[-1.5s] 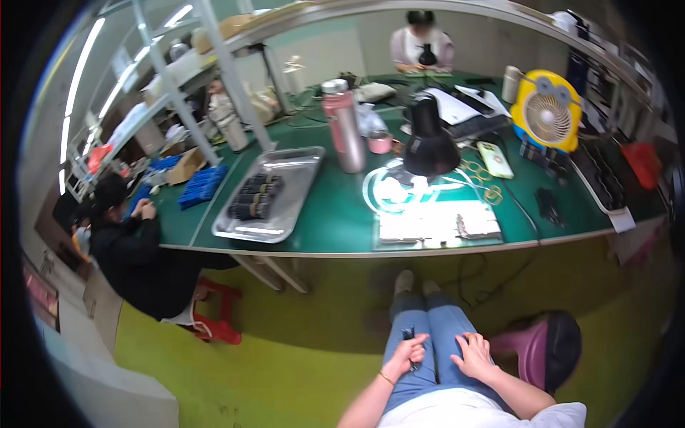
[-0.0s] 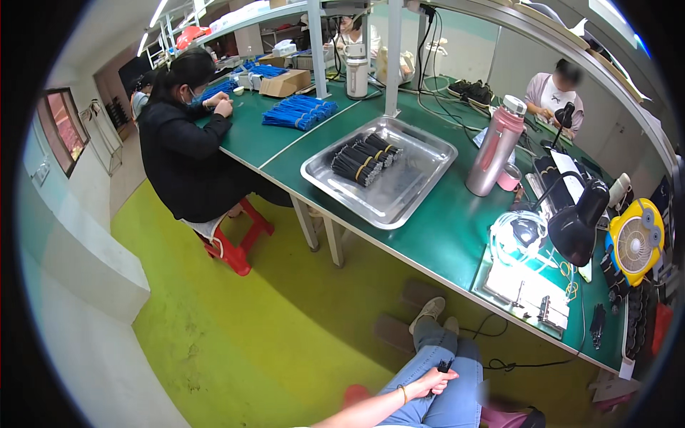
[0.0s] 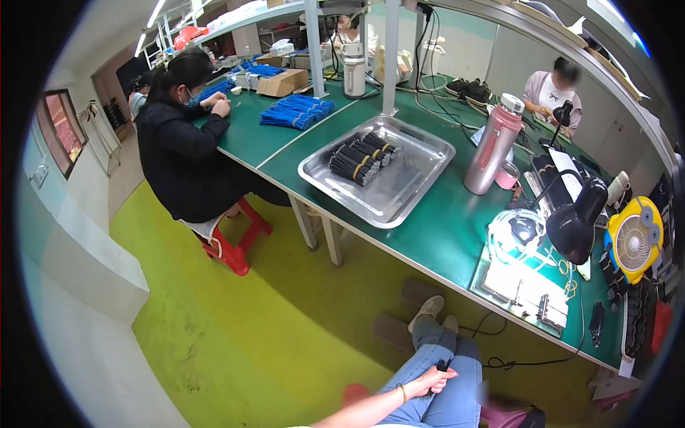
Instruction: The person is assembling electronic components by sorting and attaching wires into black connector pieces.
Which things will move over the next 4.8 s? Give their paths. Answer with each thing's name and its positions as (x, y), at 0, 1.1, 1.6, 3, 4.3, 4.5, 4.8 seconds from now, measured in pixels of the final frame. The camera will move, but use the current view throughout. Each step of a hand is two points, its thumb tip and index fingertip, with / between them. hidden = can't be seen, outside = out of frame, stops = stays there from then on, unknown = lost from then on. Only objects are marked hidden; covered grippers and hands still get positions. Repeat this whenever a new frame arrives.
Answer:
left hand: (454, 373)/(454, 374) (451, 374)/(451, 376) (451, 374)/(451, 376) (452, 386)/(447, 388) (444, 379)/(434, 388) stops
right hand: (454, 351)/(450, 350) (458, 388)/(457, 382) (461, 398)/(463, 392) (456, 389)/(463, 367) (448, 384)/(451, 370) stops

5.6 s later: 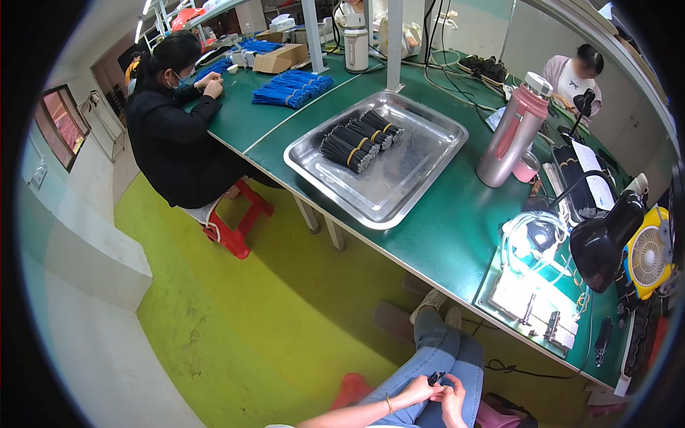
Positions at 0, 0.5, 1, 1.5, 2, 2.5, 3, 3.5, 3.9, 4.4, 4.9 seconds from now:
bundle of short black wires: (433, 380) (433, 380) (428, 384) (448, 398) outside outside (459, 404) (489, 368) (495, 361) (502, 352) (503, 347)
left hand: (444, 385)/(435, 391) (443, 387)/(433, 392) (437, 388)/(430, 391) (462, 398)/(461, 399) outside outside (465, 414)/(467, 410) (497, 376)/(500, 370) (505, 368)/(508, 363) (513, 357)/(515, 352) (515, 353)/(516, 350)
right hand: (446, 390)/(448, 376) (446, 390)/(447, 377) (443, 393)/(446, 377) (449, 398)/(437, 393) (461, 412)/(444, 414) (481, 399)/(468, 390) (475, 396)/(474, 394) (510, 360)/(503, 362) (515, 350)/(507, 351) (526, 336)/(515, 338) (529, 330)/(518, 332)

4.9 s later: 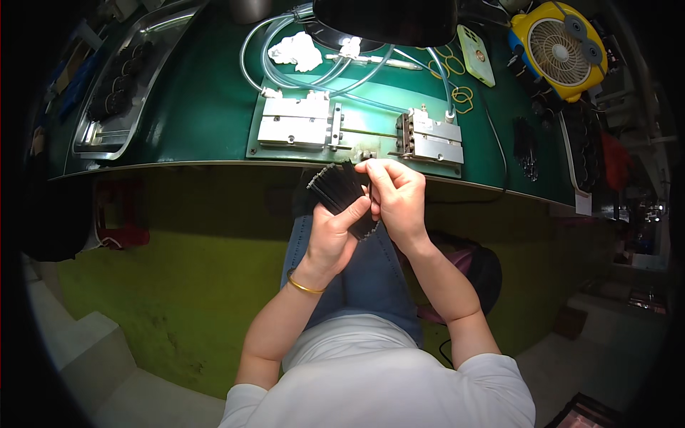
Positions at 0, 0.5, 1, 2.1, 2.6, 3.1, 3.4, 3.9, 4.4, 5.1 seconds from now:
bundle of short black wires: (342, 197) (353, 213) (345, 216) (339, 234) (325, 256) (327, 260) (324, 263) (318, 258) (335, 243) (337, 204)
left hand: (367, 199)/(369, 194) (374, 217)/(376, 206) (370, 223)/(371, 211) (368, 240)/(368, 222) (352, 258)/(347, 251) (347, 262)/(346, 256) (346, 263)/(346, 257) (339, 259)/(340, 253) (359, 248)/(357, 240) (365, 209)/(363, 198)
right hand: (371, 161)/(357, 169) (372, 190)/(365, 193) (366, 196)/(360, 199) (389, 222)/(392, 176) outside (521, 425)/(513, 423) outside outside (381, 225)/(376, 189) (366, 171)/(354, 178)

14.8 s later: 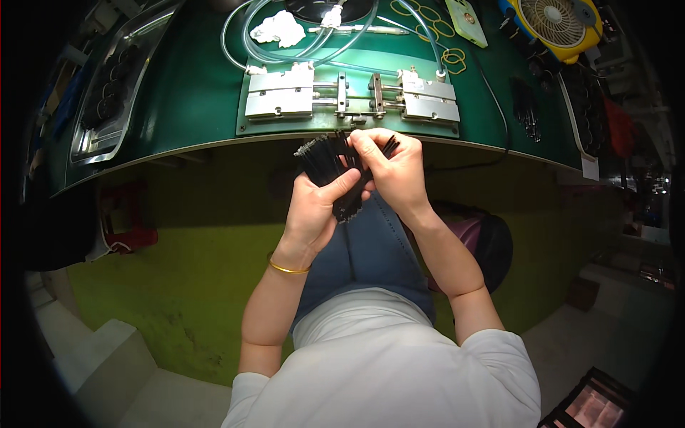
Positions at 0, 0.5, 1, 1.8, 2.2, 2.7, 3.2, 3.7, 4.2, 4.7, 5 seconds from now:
left hand: (356, 172)/(358, 162) (361, 168)/(363, 161) (364, 165)/(363, 158) (365, 162)/(368, 155) (361, 163)/(363, 160) stops

